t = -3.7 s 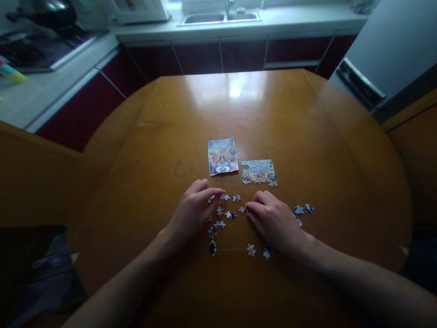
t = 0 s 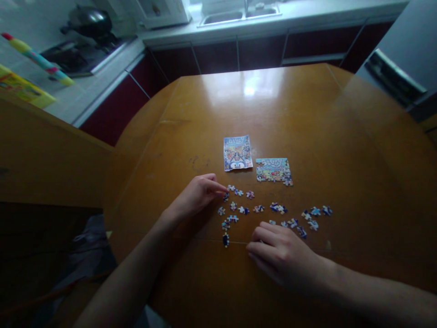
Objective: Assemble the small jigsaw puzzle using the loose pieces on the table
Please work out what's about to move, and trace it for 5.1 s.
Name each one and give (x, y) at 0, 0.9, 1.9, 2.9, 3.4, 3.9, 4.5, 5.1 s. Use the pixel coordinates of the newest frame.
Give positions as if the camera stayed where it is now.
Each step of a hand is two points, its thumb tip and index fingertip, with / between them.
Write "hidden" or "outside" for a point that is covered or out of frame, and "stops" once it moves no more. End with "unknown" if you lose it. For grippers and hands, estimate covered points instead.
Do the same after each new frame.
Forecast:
light-colored jigsaw piece: (221, 210) hidden (258, 214) stops
left hand: (224, 194)/(228, 195) (228, 217)/(225, 214) (252, 216)/(254, 217) (250, 215)/(253, 212) stops
right hand: (254, 253)/(254, 259) (257, 239)/(251, 240) (262, 214)/(261, 220) (265, 219)/(262, 215) (266, 217)/(263, 215) (266, 217)/(262, 214) (266, 216)/(263, 215) (266, 216)/(265, 216)

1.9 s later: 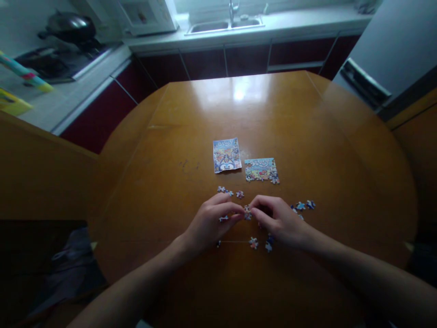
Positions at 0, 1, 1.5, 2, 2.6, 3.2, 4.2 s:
light-colored jigsaw piece: (247, 212) (246, 212) (247, 212) (246, 212) (247, 212) (248, 213) (266, 181)
left hand: (241, 215)/(243, 216) (240, 214)/(242, 210) (239, 214)/(242, 210) (239, 213)/(241, 211) (241, 214)/(242, 211) (241, 212)/(243, 211) (264, 181)/(264, 180)
right hand: (251, 212)/(250, 218) (253, 216)/(250, 212) (255, 215)/(252, 213) (254, 215)/(250, 212) (255, 214)/(252, 213) (255, 214)/(254, 214) (285, 180)/(281, 182)

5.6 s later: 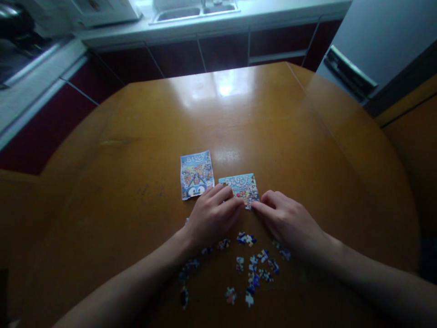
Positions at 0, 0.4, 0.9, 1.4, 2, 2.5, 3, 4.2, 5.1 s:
left hand: (242, 206)/(241, 207) (245, 211)/(248, 207) (242, 202)/(249, 202) (182, 203)/(189, 198) (168, 207)/(177, 206) (171, 208)/(179, 206) (172, 208)/(181, 205) (174, 215)/(182, 213) (179, 215)/(187, 214)
right hand: (261, 215)/(252, 208) (266, 207)/(254, 204) (268, 199)/(257, 197) (268, 202)/(260, 201) (264, 208)/(257, 208) (264, 209)/(254, 207) (262, 211)/(251, 206) (282, 183)/(275, 182) (287, 177)/(280, 176)

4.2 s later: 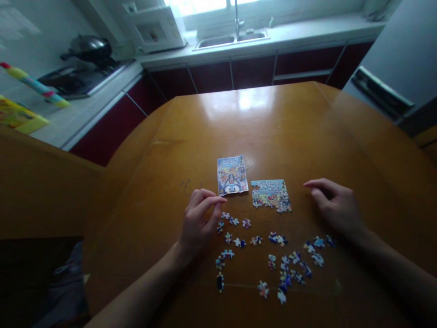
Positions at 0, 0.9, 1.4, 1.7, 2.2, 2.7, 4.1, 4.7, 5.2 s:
left hand: (219, 203)/(225, 203) (222, 204)/(229, 204) (224, 209)/(230, 210) (224, 211)/(231, 212) (218, 207)/(223, 209) (220, 207)/(225, 208) (216, 249)/(209, 244) (231, 280)/(231, 275) (237, 236)/(239, 235)
right hand: (313, 189)/(306, 187) (319, 184)/(311, 183) (322, 182)/(314, 181) (322, 182)/(314, 180) (323, 183)/(315, 181) (323, 183)/(314, 180) (332, 183)/(324, 179) (335, 182)/(327, 178) (342, 235)/(333, 231)

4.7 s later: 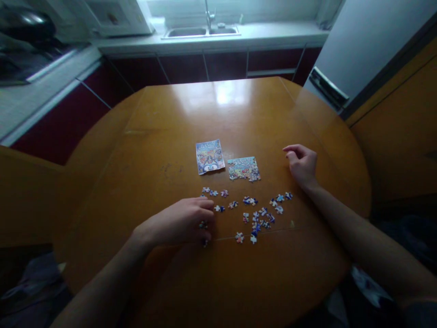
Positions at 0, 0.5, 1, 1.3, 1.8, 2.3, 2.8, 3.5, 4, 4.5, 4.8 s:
dark blue patterned jigsaw piece: (265, 224) (265, 224) (265, 224) (265, 224) (265, 224) (265, 224) (265, 224) (265, 223) (264, 223) (254, 182) (246, 178)
left hand: (211, 235)/(211, 232) (214, 201)/(216, 201) (216, 200)/(217, 202) (218, 202)/(218, 203) (218, 201)/(218, 204) (217, 202)/(218, 204) (218, 202)/(218, 205) (219, 202)/(218, 206) (220, 203)/(220, 206) (234, 190)/(238, 190) (238, 184)/(245, 181)
right hand: (289, 153)/(284, 151) (291, 186)/(286, 186) (294, 218)/(293, 218) (290, 215)/(287, 215) (285, 215)/(282, 214) (285, 217)/(279, 216) (272, 227)/(268, 228) (275, 225)/(273, 223) (272, 225)/(269, 227) (259, 182)/(259, 186) (248, 176)/(247, 180)

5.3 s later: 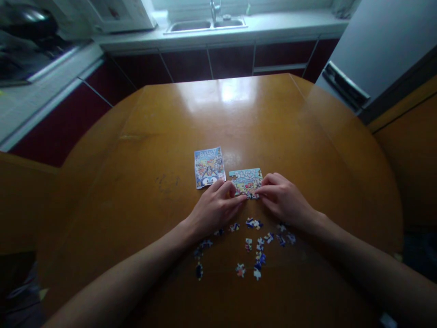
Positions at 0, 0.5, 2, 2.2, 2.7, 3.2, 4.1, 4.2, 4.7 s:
left hand: (242, 204)/(248, 199) (241, 203)/(247, 198) (241, 202)/(244, 201) (243, 199)/(243, 199) (244, 194)/(242, 199) (243, 193)/(243, 196) (245, 194)/(246, 195) (247, 197)/(247, 196) (249, 201)/(256, 195)
right hand: (260, 195)/(254, 197) (258, 197)/(253, 201) (261, 196)/(256, 200) (261, 196)/(256, 201) (261, 197)/(257, 202) (262, 197)/(257, 201) (257, 194)/(255, 193) (256, 194)/(255, 193) (255, 200)/(253, 184)

